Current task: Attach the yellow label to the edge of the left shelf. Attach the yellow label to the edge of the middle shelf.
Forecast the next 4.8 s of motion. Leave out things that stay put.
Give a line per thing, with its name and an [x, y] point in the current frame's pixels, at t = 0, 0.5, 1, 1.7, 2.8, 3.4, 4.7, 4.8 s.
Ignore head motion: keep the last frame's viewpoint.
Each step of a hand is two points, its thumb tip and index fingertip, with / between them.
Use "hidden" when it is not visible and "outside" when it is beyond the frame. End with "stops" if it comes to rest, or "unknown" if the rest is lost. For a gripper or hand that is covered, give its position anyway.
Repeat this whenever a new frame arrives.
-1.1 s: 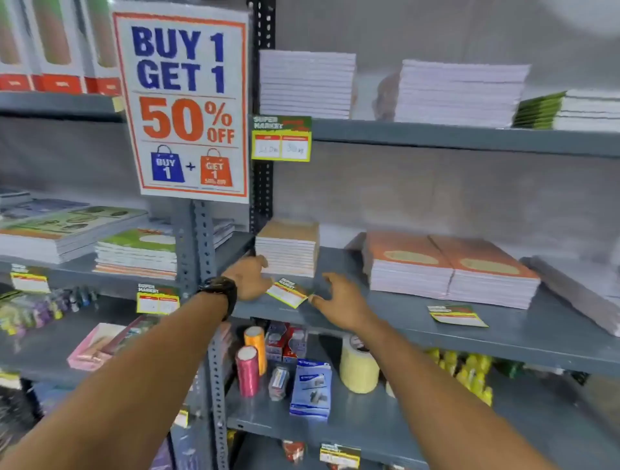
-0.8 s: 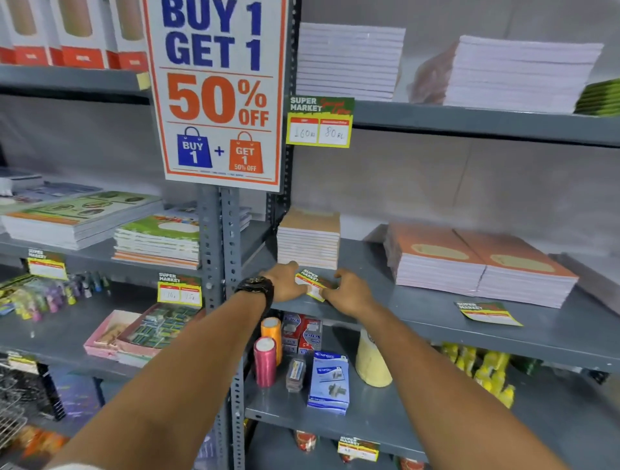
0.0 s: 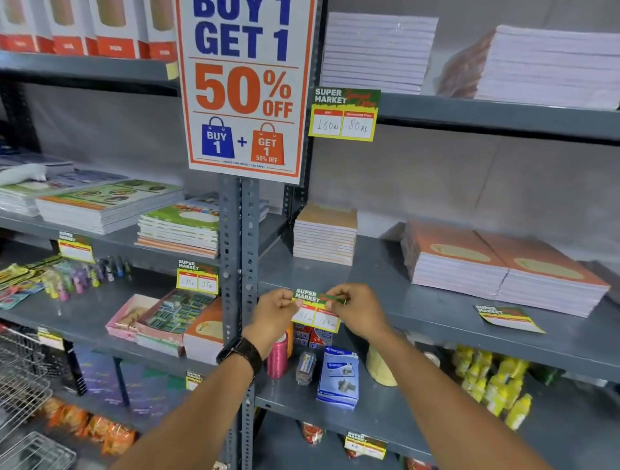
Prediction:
yellow and green price label: [510, 318] [510, 318] [510, 318] [510, 318] [523, 314] [532, 359] [524, 356] [523, 355]
left hand: [301, 304]/[298, 303] [301, 303]/[297, 302] [302, 299]/[290, 302] [301, 302]/[289, 302] [508, 310]/[507, 297] [520, 351]/[515, 348] [519, 346]/[493, 327] [519, 347]/[493, 329]
right hand: [328, 304]/[327, 298] [322, 302]/[328, 304] [324, 300]/[334, 293] [327, 303]/[334, 288] [526, 317]/[523, 305] [536, 356]/[533, 355] [529, 353]/[552, 354] [529, 353]/[551, 352]

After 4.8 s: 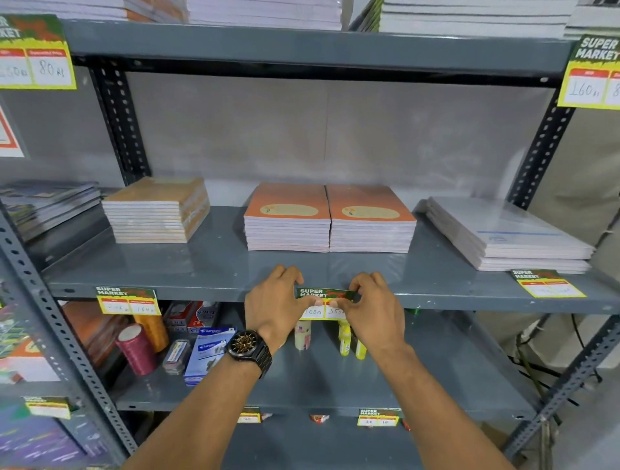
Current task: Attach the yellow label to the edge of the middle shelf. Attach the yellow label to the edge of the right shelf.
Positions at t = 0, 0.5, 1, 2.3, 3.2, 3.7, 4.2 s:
yellow and green price label: [325, 304] [322, 305] [351, 310] stops
yellow and green price label: [547, 284] [547, 284] [547, 284] [576, 284] [570, 319] stops
left hand: [323, 297]/[302, 284] [305, 303]/[302, 286] [353, 287]/[359, 264] [556, 277]/[546, 275] [553, 309]/[537, 311] [549, 306]/[521, 298] [548, 307]/[517, 297]
right hand: [336, 299]/[353, 295] [342, 300]/[353, 289] [437, 271]/[443, 272] [573, 278]/[574, 272] [572, 309]/[574, 307] [569, 308]/[581, 299] [571, 308]/[567, 293]

